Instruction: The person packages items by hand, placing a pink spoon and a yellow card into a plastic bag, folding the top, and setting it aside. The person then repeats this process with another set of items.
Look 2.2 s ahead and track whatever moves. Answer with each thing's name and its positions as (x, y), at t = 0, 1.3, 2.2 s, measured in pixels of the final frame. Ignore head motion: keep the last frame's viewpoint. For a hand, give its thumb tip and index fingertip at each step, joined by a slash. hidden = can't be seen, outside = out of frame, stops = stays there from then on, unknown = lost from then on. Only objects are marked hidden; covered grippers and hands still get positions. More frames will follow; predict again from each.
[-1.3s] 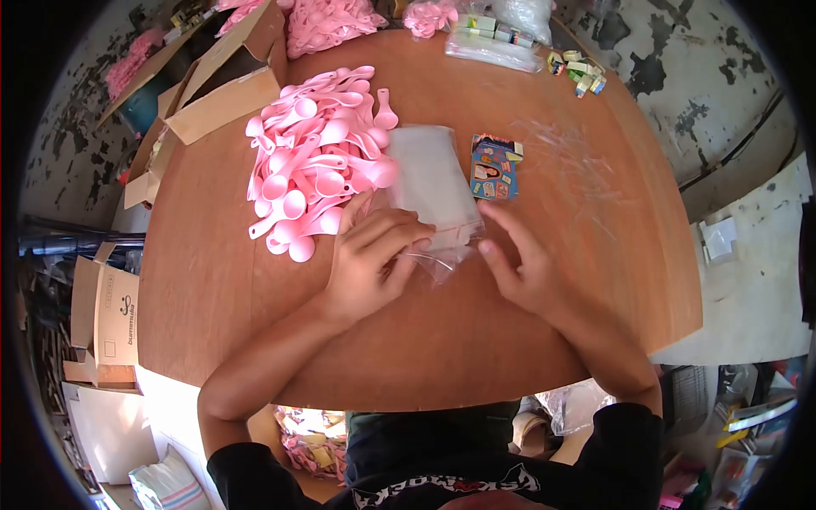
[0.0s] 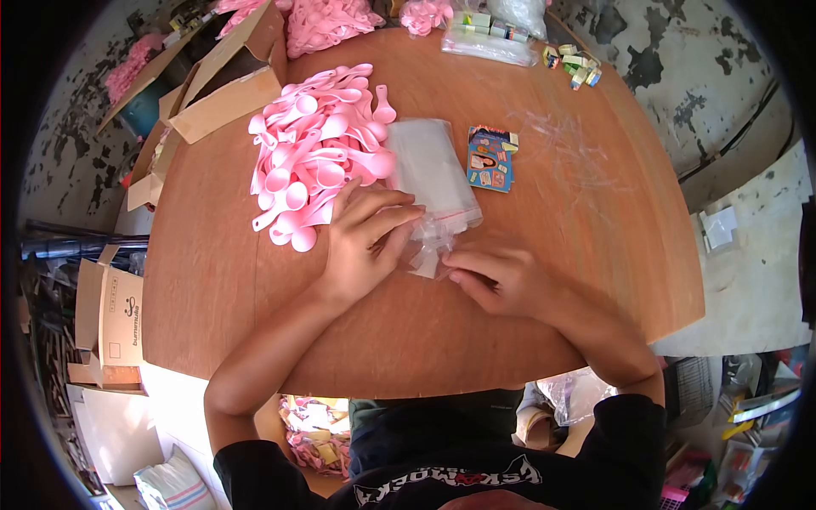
clear plastic bag: (426, 245) (442, 281) (425, 288)
yellow card with blue printed front: (490, 162) (490, 163) (478, 203)
left hand: (411, 223)/(417, 214) (447, 286)/(461, 263) (435, 251)/(447, 251)
right hand: (457, 273)/(451, 259) (506, 194)/(507, 172) (522, 220)/(529, 200)

